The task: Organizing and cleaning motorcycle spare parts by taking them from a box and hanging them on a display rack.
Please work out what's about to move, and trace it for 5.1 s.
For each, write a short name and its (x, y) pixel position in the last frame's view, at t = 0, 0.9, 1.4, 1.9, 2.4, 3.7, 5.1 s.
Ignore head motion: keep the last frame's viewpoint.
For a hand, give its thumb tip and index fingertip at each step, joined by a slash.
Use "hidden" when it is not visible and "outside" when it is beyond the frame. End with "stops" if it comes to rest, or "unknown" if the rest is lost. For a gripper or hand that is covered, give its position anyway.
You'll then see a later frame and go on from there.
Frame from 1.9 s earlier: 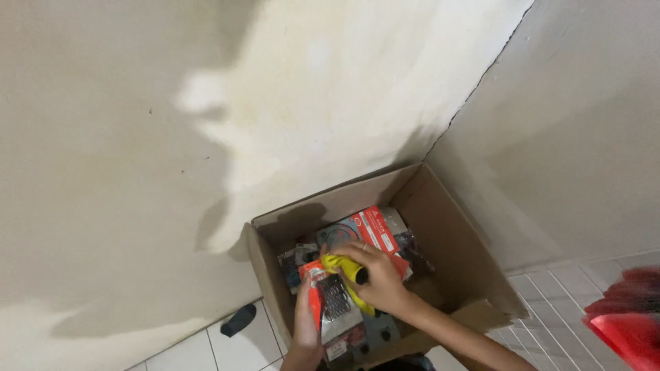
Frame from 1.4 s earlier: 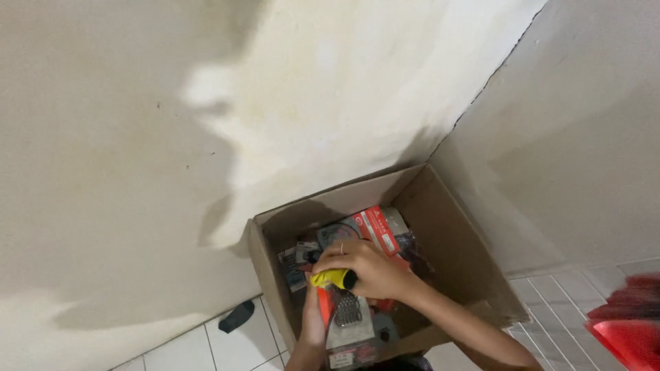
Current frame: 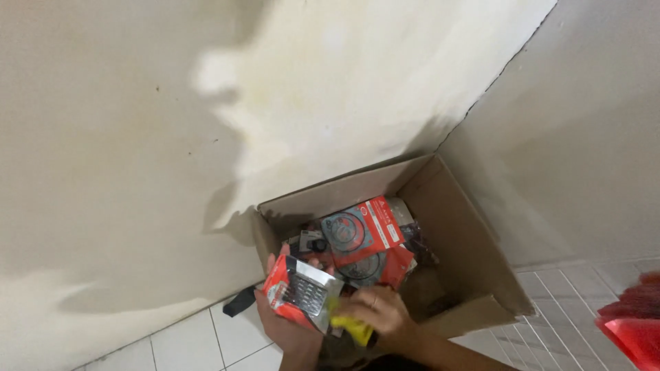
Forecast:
red and silver spring package: (302, 293) (300, 297) (298, 294) (297, 290) (302, 286) (307, 303) (287, 286)
yellow and black cloth: (352, 326) (363, 301) (341, 325) (330, 303) (335, 309) (316, 286) (352, 332)
left hand: (256, 290)/(274, 254) (249, 298)/(266, 257) (251, 297)/(268, 256) (267, 288)/(287, 248) (275, 276)/(301, 243) (284, 263)/(309, 243) (274, 288)/(257, 251)
right hand: (347, 326)/(339, 312) (363, 311)/(358, 289) (340, 328)/(331, 310) (323, 307)/(324, 285) (328, 309)/(325, 291) (332, 298)/(306, 268) (337, 341)/(340, 319)

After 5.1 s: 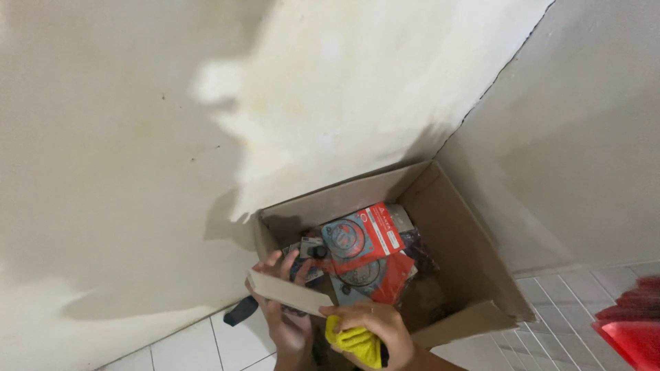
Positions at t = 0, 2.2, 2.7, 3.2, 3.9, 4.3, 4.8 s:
red and silver spring package: (290, 293) hidden outside outside outside outside outside
yellow and black cloth: (356, 341) (411, 290) stops
right hand: (339, 348)/(342, 326) (404, 307)/(390, 314) outside outside outside outside outside

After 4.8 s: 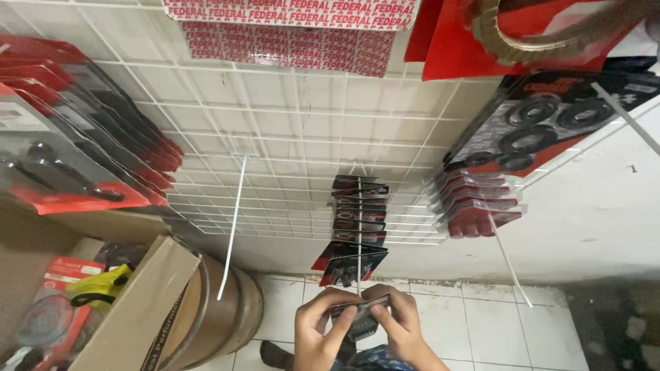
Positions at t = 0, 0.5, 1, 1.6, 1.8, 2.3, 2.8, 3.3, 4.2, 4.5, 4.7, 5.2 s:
red and silver spring package: (360, 313) (356, 300) (356, 280) hidden hidden hidden hidden hidden hidden hidden hidden hidden
yellow and black cloth: (100, 288) (100, 288) (100, 288) (100, 288) (100, 288) (100, 288) (140, 299) (126, 276) (129, 276) (145, 270) (143, 274) (83, 311)
red and white package with black cap: (88, 248) (88, 248) (88, 248) (88, 248) (88, 248) (88, 248) (88, 248) (88, 248) (76, 274) (91, 269) (87, 272) (23, 337)
left hand: (354, 308)/(357, 301) (345, 289)/(345, 284) (348, 268)/(334, 254) (268, 358)/(272, 351) outside outside outside outside outside outside outside outside
right hand: (374, 308)/(367, 298) (368, 290)/(368, 291) (375, 285)/(376, 279) (311, 357)/(310, 358) outside outside (146, 305)/(141, 292) (82, 277)/(92, 265) (90, 274)/(73, 263) (110, 270)/(79, 262) (112, 275)/(75, 266) (0, 325)/(35, 292)

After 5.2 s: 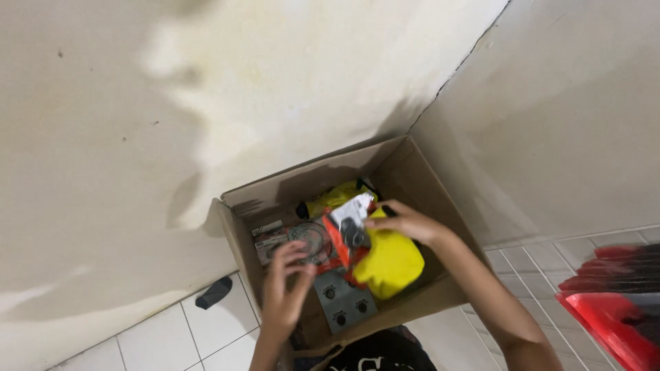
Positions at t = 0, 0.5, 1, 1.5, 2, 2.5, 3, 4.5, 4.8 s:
yellow and black cloth: (390, 260) (387, 244) (357, 261) (337, 266) (349, 288) (357, 260) (341, 284) (362, 257) (355, 257)
red and white package with black cap: (350, 231) (298, 244) (324, 268) (311, 257) (315, 259) (321, 261) (339, 311) (341, 283) (331, 283)
left hand: (311, 266)/(302, 244) (290, 267)/(299, 256) (310, 274)/(319, 265) (295, 261)/(309, 257) (295, 263)/(312, 259) (301, 268)/(319, 274) (332, 287)/(331, 293) (324, 279)/(330, 289) (314, 279)/(325, 273)
right hand: (367, 224)/(374, 208) (380, 242)/(379, 217) (354, 292)/(345, 277) (342, 288)/(326, 258) (350, 314)/(343, 282) (357, 274)/(358, 247) (349, 295)/(342, 271) (357, 257)/(361, 243) (352, 267)/(356, 242)

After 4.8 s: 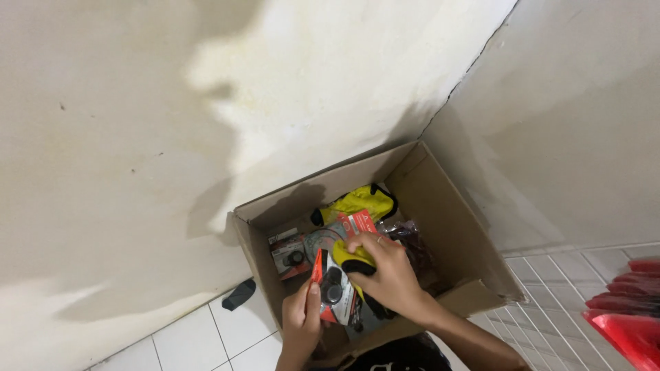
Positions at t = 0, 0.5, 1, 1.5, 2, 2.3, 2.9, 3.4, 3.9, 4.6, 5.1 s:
yellow and black cloth: (355, 263) (353, 272) (351, 309) (372, 286) (383, 289) (373, 287) (342, 310) (344, 290) (353, 279) (342, 290) (355, 285)
red and white package with black cap: (334, 289) (339, 289) (325, 271) (308, 262) (312, 266) (308, 273) (314, 273) (321, 271) (325, 291) (316, 278) (307, 280)
left hand: (315, 286)/(327, 279) (321, 284)/(328, 277) (305, 279)/(314, 289) (291, 277)/(307, 270) (297, 280)/(292, 245) (310, 301)/(321, 264) (293, 285)/(286, 243) (314, 283)/(331, 271) (302, 283)/(321, 290) (297, 287)/(309, 293) (271, 289)/(301, 268)
right hand: (352, 273)/(355, 247) (351, 280)/(349, 260) (347, 320)/(344, 297) (359, 275)/(368, 255) (375, 298)/(371, 261) (369, 296)/(361, 265) (341, 325)/(330, 303) (335, 279)/(339, 260) (352, 271)/(347, 248) (350, 298)/(340, 274) (354, 294)/(355, 269)

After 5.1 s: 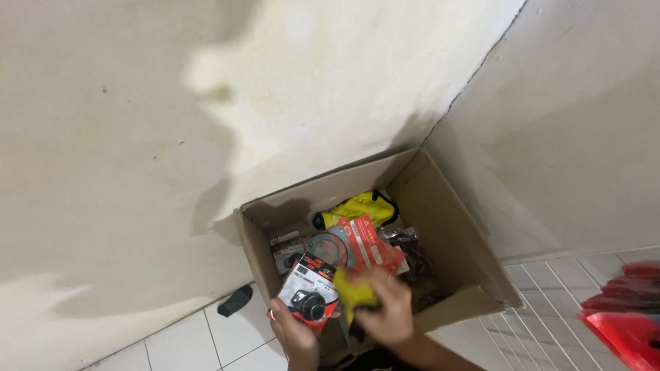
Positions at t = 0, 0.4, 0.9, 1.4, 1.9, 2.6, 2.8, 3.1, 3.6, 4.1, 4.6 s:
yellow and black cloth: (356, 296) (330, 329) (353, 295) (344, 319) (346, 318) (345, 304) (354, 292) (366, 283) (361, 319) (320, 338) (320, 305)
red and white package with black cap: (308, 291) (315, 280) (332, 268) (336, 275) (313, 279) (352, 269) (329, 293) (333, 296) (325, 283) (308, 293) (304, 307)
left hand: (272, 300)/(302, 279) (283, 300)/(322, 286) (316, 298)/(325, 291) (306, 288)/(328, 267) (275, 295)/(300, 275) (332, 298)/(339, 283) (323, 296)/(337, 289) (319, 302)/(330, 306) (284, 286)/(313, 257) (274, 301)/(299, 268) (289, 291)/(321, 263)
right hand: (355, 305)/(355, 280) (327, 340)/(323, 319) (344, 301)/(344, 278) (341, 332)/(333, 305) (342, 323)/(345, 302) (344, 310)/(340, 287) (348, 273)/(354, 258) (359, 255)/(367, 245) (346, 318)/(345, 303) (326, 347)/(313, 332) (323, 313)/(316, 279)

